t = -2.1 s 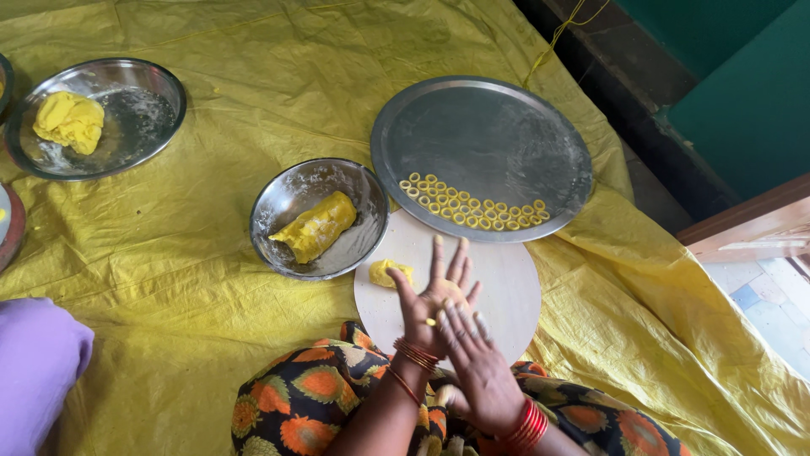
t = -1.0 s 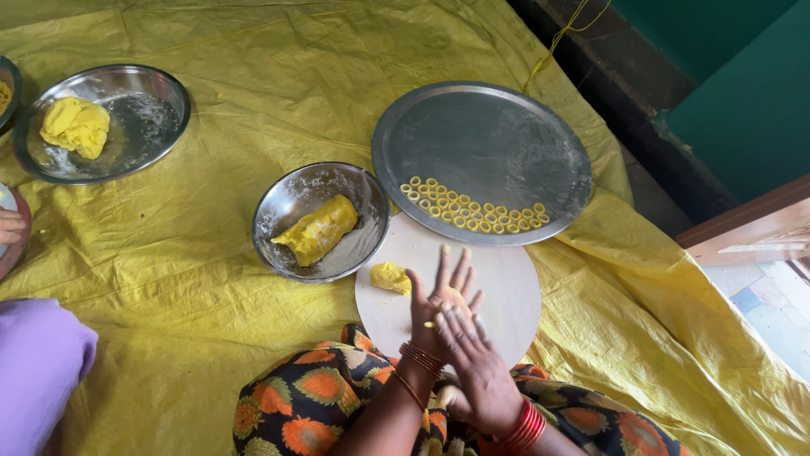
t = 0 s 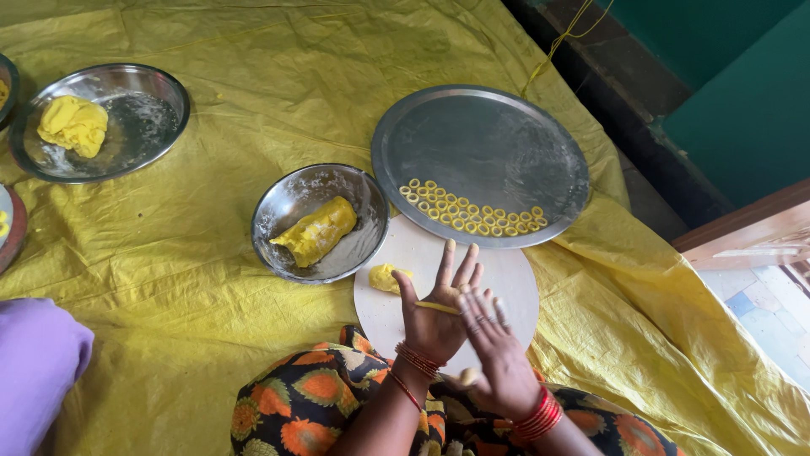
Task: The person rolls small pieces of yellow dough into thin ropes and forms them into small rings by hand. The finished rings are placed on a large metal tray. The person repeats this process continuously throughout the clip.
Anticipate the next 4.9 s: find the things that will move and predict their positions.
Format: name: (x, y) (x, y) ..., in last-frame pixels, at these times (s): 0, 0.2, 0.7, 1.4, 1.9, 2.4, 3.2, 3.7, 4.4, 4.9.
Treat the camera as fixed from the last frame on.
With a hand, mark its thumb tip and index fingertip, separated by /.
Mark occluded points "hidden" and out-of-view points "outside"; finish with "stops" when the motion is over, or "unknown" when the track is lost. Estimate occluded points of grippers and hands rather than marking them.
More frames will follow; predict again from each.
yellow dough piece shaped into a rope and ring: (443, 308) (447, 311) (450, 311) (447, 306) (429, 317) (443, 313) (448, 316) (453, 308) hidden hidden
left hand: (388, 269)/(453, 237) (399, 273)/(461, 244) (403, 276)/(463, 247) (396, 275)/(457, 241) (399, 269)/(441, 236) (403, 267)/(451, 240) (387, 269)/(446, 235) (411, 272)/(465, 243) (409, 271)/(452, 242) (401, 275)/(452, 245)
right hand: (450, 368)/(468, 294) (457, 357)/(475, 284) (443, 357)/(467, 282) (494, 340)/(487, 273) (434, 399)/(437, 318) (456, 354)/(463, 292) (491, 323)/(485, 293) (448, 352)/(470, 282) (442, 395)/(443, 314) (446, 374)/(442, 306)

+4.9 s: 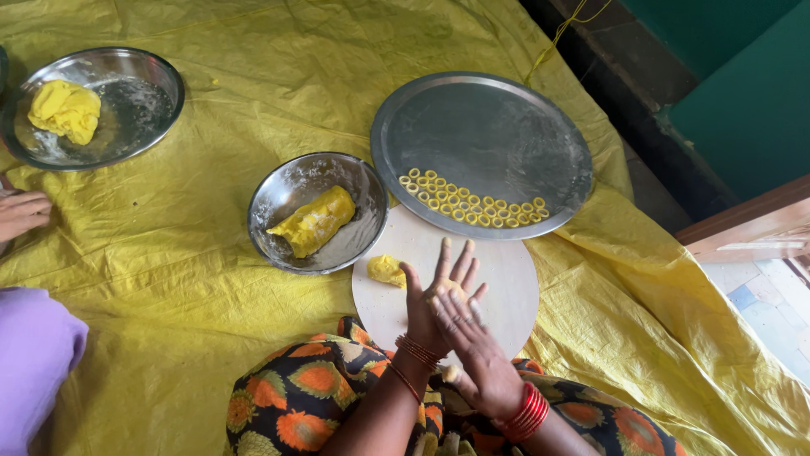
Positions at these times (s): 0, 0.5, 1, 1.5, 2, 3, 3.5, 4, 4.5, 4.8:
yellow dough piece shaped into a rope and ring: hidden hidden hidden hidden (448, 300) (487, 300) (487, 307) (473, 295) (462, 288) (459, 286)
left hand: (400, 269)/(453, 240) (392, 270)/(451, 237) (401, 273)/(461, 246) (403, 270)/(464, 246) (396, 263)/(457, 237) (480, 308)/(480, 297) (484, 311)/(481, 311) (474, 289)/(474, 293) (459, 275)/(456, 271) (455, 272)/(456, 268)
right hand: (445, 370)/(442, 301) (430, 384)/(442, 307) (428, 369)/(446, 295) (428, 373)/(444, 297) (475, 322)/(476, 303) (493, 311)/(493, 293) (493, 316)/(489, 301) (483, 303)/(485, 289) (444, 319)/(446, 314) (444, 325)/(444, 322)

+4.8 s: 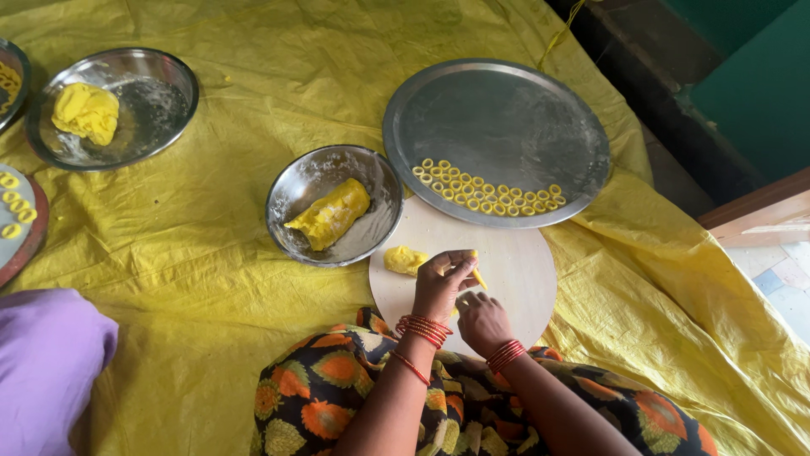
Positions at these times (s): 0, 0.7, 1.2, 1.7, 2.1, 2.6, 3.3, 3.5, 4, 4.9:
yellow dough piece shaped into a rope and ring: (477, 272) (487, 265) (502, 273) (506, 273) (502, 269) (503, 273) (503, 284) (501, 287) (501, 292) (500, 294)
left hand: (473, 259)/(474, 255) (469, 254)/(471, 253) (489, 267)/(490, 265) (495, 270)/(493, 266) (484, 261)/(489, 255) (487, 265)/(486, 257) (497, 276)/(498, 277) (496, 276)/(496, 279) (496, 284)/(497, 287) (493, 284)/(496, 285)
right hand: (463, 314)/(463, 310) (503, 281)/(495, 275) (522, 273)/(514, 267) (528, 274)/(525, 266) (528, 276)/(527, 268) (525, 277)/(523, 268) (511, 287)/(511, 278) (511, 292)/(512, 279) stops

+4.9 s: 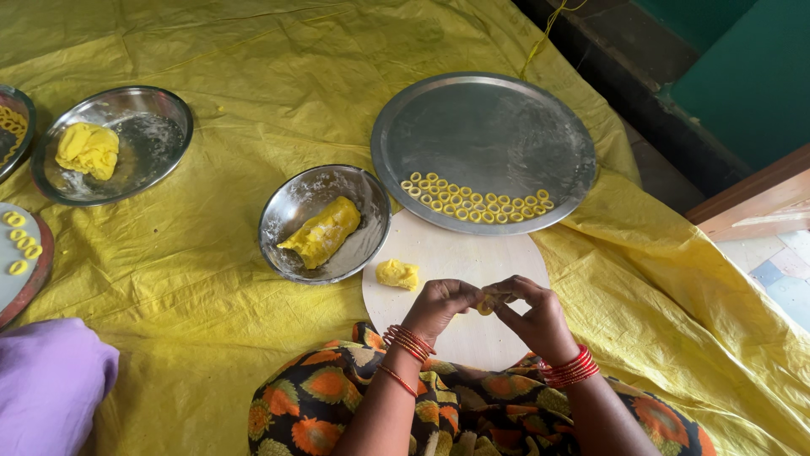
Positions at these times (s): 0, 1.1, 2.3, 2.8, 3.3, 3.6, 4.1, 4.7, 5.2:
yellow dough piece shaped into a rope and ring: (485, 304) (487, 301) (486, 305) (483, 296) (486, 300) (484, 301) (482, 296) (532, 224) (529, 193)
left hand: (477, 294)/(481, 295) (476, 289)/(481, 297) (480, 295)/(477, 291) (468, 283)/(472, 283) (476, 290)/(479, 285) (477, 288)/(478, 288) (466, 277)/(475, 284) (470, 274)/(456, 261) (487, 290)/(467, 272)
right hand: (492, 305)/(491, 290) (497, 304)/(494, 288) (494, 307)/(490, 290) (498, 301)/(494, 280) (496, 303)/(491, 284) (493, 305)/(489, 286) (493, 301)/(488, 290) (532, 229)/(537, 222) (529, 199)/(531, 191)

